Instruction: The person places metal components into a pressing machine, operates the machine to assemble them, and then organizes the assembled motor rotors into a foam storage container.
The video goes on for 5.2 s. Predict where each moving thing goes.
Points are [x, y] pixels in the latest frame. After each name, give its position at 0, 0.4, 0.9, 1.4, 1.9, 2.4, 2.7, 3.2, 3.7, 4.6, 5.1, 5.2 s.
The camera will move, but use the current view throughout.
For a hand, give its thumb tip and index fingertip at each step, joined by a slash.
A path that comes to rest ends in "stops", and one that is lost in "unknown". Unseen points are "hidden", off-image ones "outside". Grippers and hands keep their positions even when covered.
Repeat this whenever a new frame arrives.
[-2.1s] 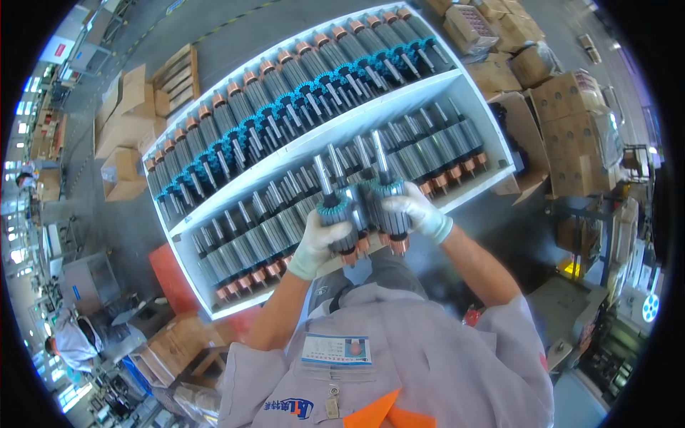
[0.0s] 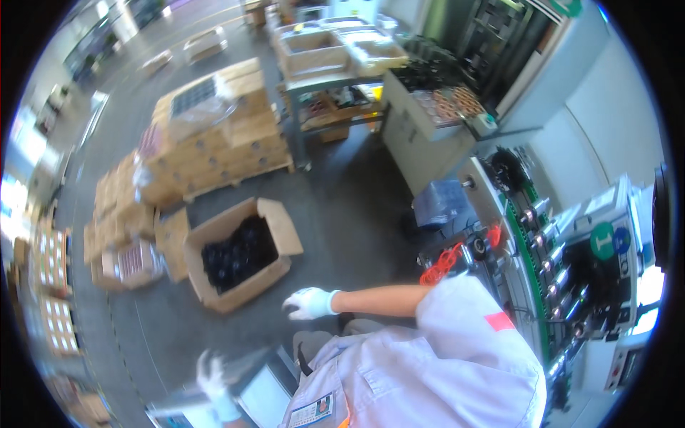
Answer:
copper commutator: hidden hidden hidden [442, 106] [412, 57] [460, 63] [469, 74] [467, 75] [468, 74] hidden hidden hidden
pressed rotor with shaft: hidden hidden [474, 61] [474, 61] [477, 60] [464, 60] [506, 128] [526, 186] [503, 115] hidden hidden hidden
black plastic end insulator: hidden hidden hidden hidden hidden hidden hidden hidden hidden [441, 69] [471, 54] [476, 51]
left hand: [217, 360]/[213, 350] [336, 178]/[338, 171] [429, 119]/[434, 116] [440, 108]/[441, 106] [412, 54]/[412, 61] [458, 63]/[457, 61] [469, 76]/[469, 75] [465, 82]/[468, 77] [462, 76]/[467, 75] [404, 50]/[411, 46] [404, 44]/[408, 39] [410, 42]/[412, 36]
right hand: [295, 317]/[290, 307] [373, 207]/[373, 206] [409, 164]/[411, 167] [458, 114]/[460, 115] [468, 65]/[483, 72] [455, 69]/[468, 79] [494, 142]/[507, 156] [514, 196]/[523, 220] [453, 95]/[461, 95] [439, 69]/[440, 66] [472, 55]/[475, 55] [480, 53]/[483, 52]

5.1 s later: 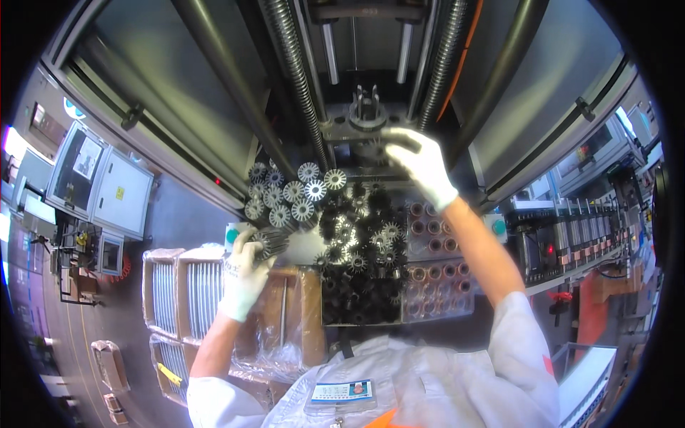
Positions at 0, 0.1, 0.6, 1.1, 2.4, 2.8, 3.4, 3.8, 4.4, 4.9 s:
black plastic end insulator: [378, 147] [368, 122] [369, 119] hidden hidden hidden hidden hidden hidden hidden
slotted steel rotor core: [269, 242] [279, 237] [337, 151] [366, 103] [368, 125] stops
black plastic end insulator: hidden hidden hidden hidden [343, 218] [373, 121] [371, 114] stops
steel shaft: [284, 310] [284, 310] [284, 310] [284, 310] [263, 299] [239, 279] [305, 224] [353, 93] [353, 39] [361, 49]
left hand: [272, 260]/[264, 249] [278, 253]/[267, 243] [335, 167]/[319, 153] [366, 111]/[360, 96] [269, 316]/[270, 309] [264, 294]/[270, 286] [323, 241]/[327, 239] [369, 128]/[371, 129] [375, 43]/[371, 60] [370, 65]/[339, 49]
right hand: [392, 153]/[385, 138] [385, 123]/[378, 110] [384, 126]/[382, 112] [414, 237]/[410, 225] [346, 223]/[339, 212] [381, 124]/[377, 116] [382, 112]/[373, 103] [389, 137]/[378, 121] [491, 284]/[489, 276] [521, 231]/[522, 214]

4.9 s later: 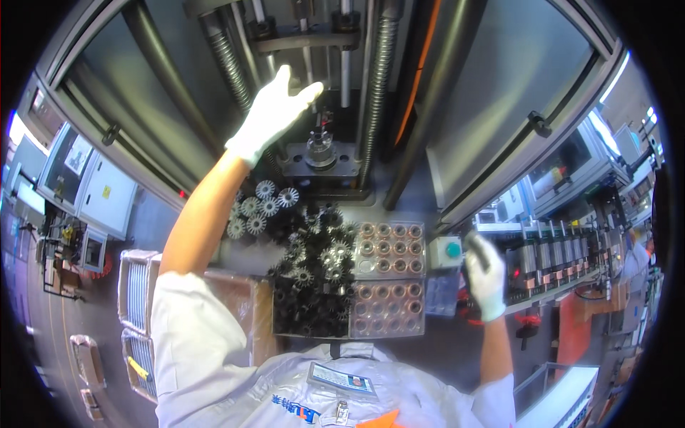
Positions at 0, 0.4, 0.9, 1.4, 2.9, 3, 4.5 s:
empty plastic-lined cardboard box: [244, 316] [244, 316] [232, 317] [229, 323] outside outside outside
left hand: [312, 93]/[290, 77] [244, 332]/[224, 310] [271, 359]/[258, 354] [265, 367]/[257, 368] outside outside [231, 340]/[212, 323]
right hand: [471, 255]/[473, 237] [459, 261]/[456, 248] [336, 320]/[324, 308] [287, 270]/[284, 265] [235, 368]/[227, 360] [234, 372]/[226, 365] [300, 352]/[292, 336]

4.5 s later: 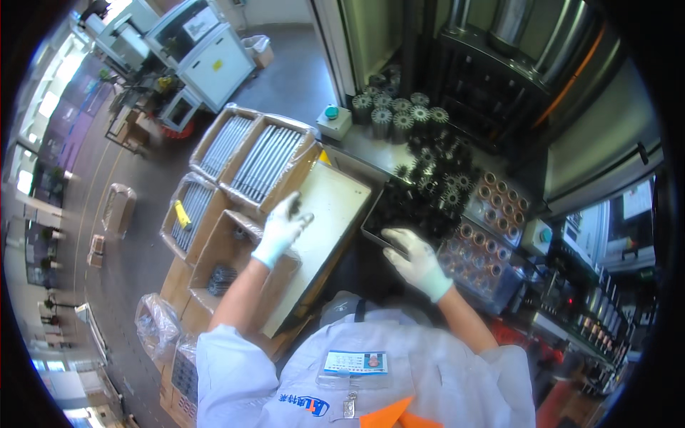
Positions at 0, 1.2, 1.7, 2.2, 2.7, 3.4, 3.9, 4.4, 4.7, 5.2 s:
cardboard box of steel shafts: [268, 163] [267, 174] [275, 184] [309, 207] [330, 200] stops
copper commutator: hidden hidden hidden hidden hidden [502, 250] [428, 178] [453, 111] [466, 102] [465, 101]
pressed rotor with shaft: hidden hidden hidden [473, 97] [473, 97] [473, 97] [481, 92] [490, 124] [567, 259] [573, 270]
left hand: [310, 218]/[296, 195] [237, 171]/[231, 164] [243, 170]/[241, 167] [266, 209]/[262, 206] [375, 195]/[377, 174] [486, 272]/[488, 263] [413, 188]/[412, 186] [443, 116]/[439, 112] [461, 107]/[460, 103] [453, 105]/[453, 94]
right hand: [388, 252]/[387, 234] [301, 149]/[303, 149] [318, 175]/[318, 172] [353, 176]/[353, 173] [424, 239]/[426, 222] [520, 284]/[524, 274] [466, 101]/[489, 94] [473, 137]/[484, 131] [553, 259]/[565, 264] [561, 268]/[563, 275]

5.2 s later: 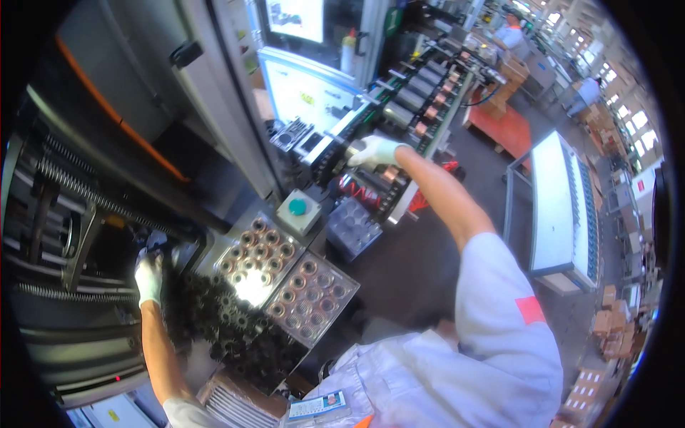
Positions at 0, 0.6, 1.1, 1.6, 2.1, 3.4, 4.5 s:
copper commutator: [153, 249] [158, 254] [153, 268] hidden hidden hidden hidden
pressed rotor with shaft: [358, 149] [344, 176] [325, 212] hidden hidden hidden hidden
slotted steel rotor core: hidden hidden [170, 359] [169, 369] [179, 376] [122, 244] [138, 254]
black plastic end insulator: hidden hidden hidden [220, 340] [194, 317] [138, 259] hidden
left hand: [158, 257]/[148, 251] [171, 263]/[165, 252] [151, 387]/[133, 380] [184, 367]/[168, 357] [191, 377]/[177, 374] [124, 251]/[110, 243] [230, 399]/[220, 397]
right hand: [350, 167]/[361, 154] [356, 205]/[351, 181] [221, 318]/[206, 309] [224, 342]/[224, 341] [203, 322]/[193, 319] [223, 290]/[213, 281] [198, 336]/[187, 337]

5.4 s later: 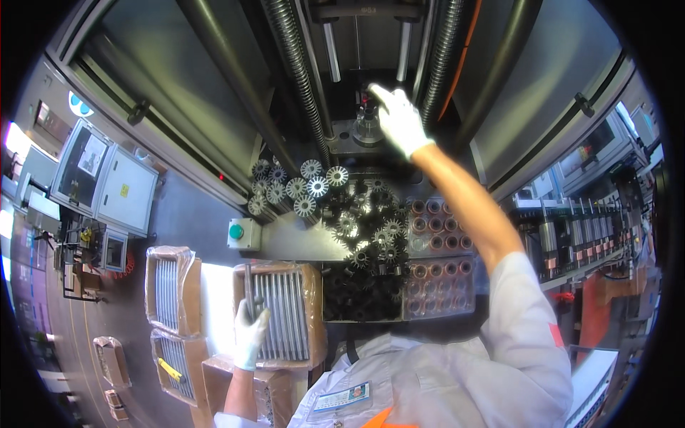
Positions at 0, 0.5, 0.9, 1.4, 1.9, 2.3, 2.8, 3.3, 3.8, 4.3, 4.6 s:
steel shaft: [249, 294] [358, 62] [361, 30] [376, 43] [376, 43] hidden hidden hidden hidden hidden hidden
copper commutator: hidden hidden hidden [440, 270] [418, 272] [356, 353] outside outside outside [245, 427] [244, 425]
slotted steel rotor core: hidden hidden hidden hidden hidden hidden outside [279, 424] [260, 417] [239, 294] [280, 215]
left hand: [266, 309]/[260, 302] [374, 87]/[373, 87] [379, 27]/[367, 47] [419, 270]/[423, 250] [413, 282]/[412, 277] [432, 290]/[424, 284] outside outside outside [253, 427]/[247, 427] [252, 425]/[248, 427]
right hand: [384, 113]/[374, 93] [430, 199]/[421, 181] [497, 287]/[495, 276] [504, 238]/[499, 226] [457, 300]/[452, 286] [458, 282]/[450, 270] [271, 411]/[259, 412] [284, 411]/[270, 415] [274, 419]/[271, 422] [260, 286]/[248, 273] [290, 213]/[275, 198]

